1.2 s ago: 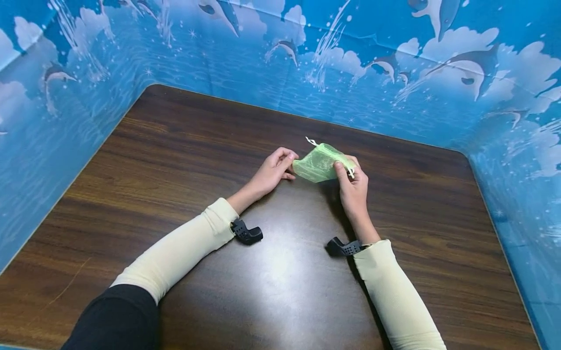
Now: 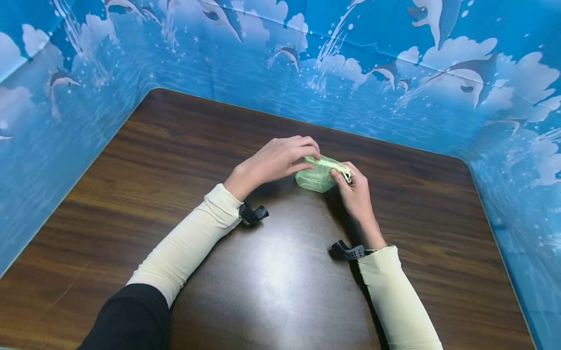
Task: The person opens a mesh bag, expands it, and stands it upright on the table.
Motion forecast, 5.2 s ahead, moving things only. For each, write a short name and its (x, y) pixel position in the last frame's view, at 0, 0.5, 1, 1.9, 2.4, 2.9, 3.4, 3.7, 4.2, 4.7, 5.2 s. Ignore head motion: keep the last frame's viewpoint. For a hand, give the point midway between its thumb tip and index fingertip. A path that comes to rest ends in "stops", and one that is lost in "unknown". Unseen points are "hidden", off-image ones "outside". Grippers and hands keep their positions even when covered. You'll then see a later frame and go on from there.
green mesh drawstring bag: (319, 175) (312, 173) (305, 169) (305, 163) (290, 204) (290, 204) (309, 166) (316, 155) (317, 140) (313, 145) (317, 146)
left hand: (309, 167) (302, 160) (292, 162) (294, 141) (294, 160) (277, 169) (281, 164) (288, 150) (293, 146) (290, 145) (299, 140)
right hand: (325, 169) (317, 171) (314, 169) (321, 159) (307, 174) (302, 194) (329, 163) (335, 151) (324, 146) (328, 150) (323, 150)

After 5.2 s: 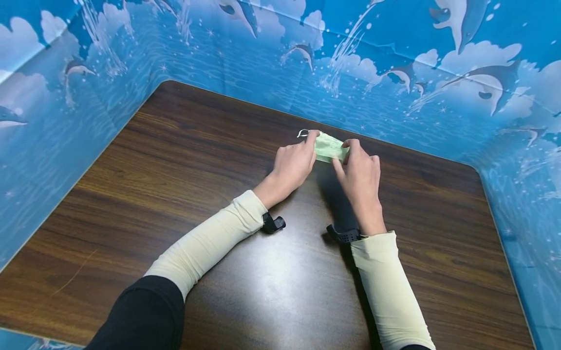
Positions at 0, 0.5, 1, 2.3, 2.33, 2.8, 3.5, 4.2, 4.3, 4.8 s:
green mesh drawstring bag: (329, 147) (324, 144) (322, 141) (329, 150) (329, 149) (317, 141) (329, 154) (329, 158) (328, 158) (323, 168)
left hand: (310, 139) (300, 139) (298, 139) (312, 137) (311, 135) (296, 121) (315, 142) (322, 148) (322, 149) (320, 154)

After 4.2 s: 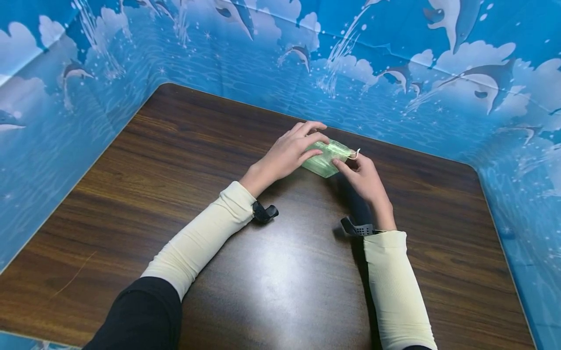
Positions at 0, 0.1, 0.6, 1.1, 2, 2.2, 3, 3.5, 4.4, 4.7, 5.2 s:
green mesh drawstring bag: (326, 158) (324, 159) (320, 169) stops
left hand: (320, 148) (319, 149) (317, 155) (309, 165) (310, 161) (312, 158) (310, 164) (312, 161) stops
right hand: (328, 159) (327, 159) (332, 157) (329, 163) (329, 170) (329, 168) stops

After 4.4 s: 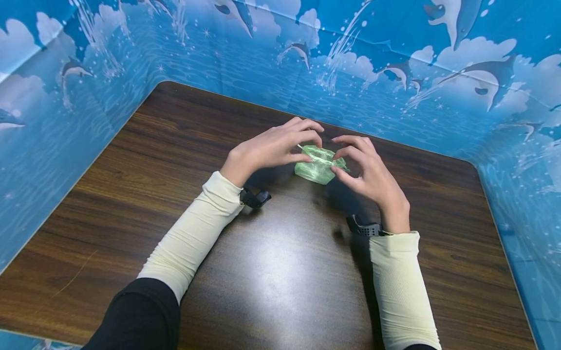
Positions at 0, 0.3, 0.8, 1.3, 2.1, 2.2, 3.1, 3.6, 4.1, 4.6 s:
green mesh drawstring bag: (318, 165) (318, 166) (317, 165) (309, 178) (314, 166) (314, 166) (316, 167) (312, 164) (311, 163) (312, 176)
right hand: (328, 166) (327, 166) (327, 162) (323, 175) (325, 167) (326, 166) (324, 162) (313, 178) (309, 183) (318, 175)

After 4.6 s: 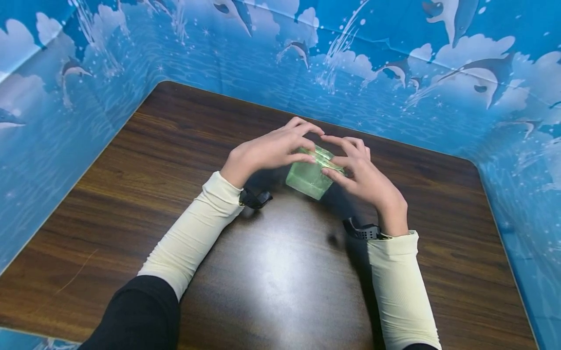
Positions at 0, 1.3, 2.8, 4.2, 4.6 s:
green mesh drawstring bag: (311, 174) (316, 161) (315, 165) (315, 159) (330, 147)
left hand: (308, 162) (308, 154) (305, 163) (313, 138) (298, 137)
right hand: (317, 173) (332, 160) (325, 165) (326, 163) (345, 153)

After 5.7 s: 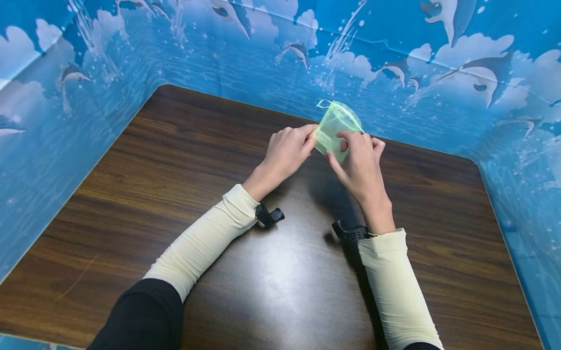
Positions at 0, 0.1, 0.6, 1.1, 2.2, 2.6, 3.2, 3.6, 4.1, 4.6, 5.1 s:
green mesh drawstring bag: (337, 130) (334, 131) (329, 136) (328, 134) (332, 123) (340, 135) (339, 139) (340, 143) (337, 131) (340, 131) (326, 129)
left hand: (311, 129) (310, 135) (302, 133) (307, 132) (314, 122) (320, 145) (318, 145) (321, 149) (312, 142) (315, 134) (308, 124)
right hand: (328, 143) (333, 139) (340, 144) (342, 147) (338, 142) (339, 143) (347, 133) (351, 134) (348, 143) (346, 144) (334, 151)

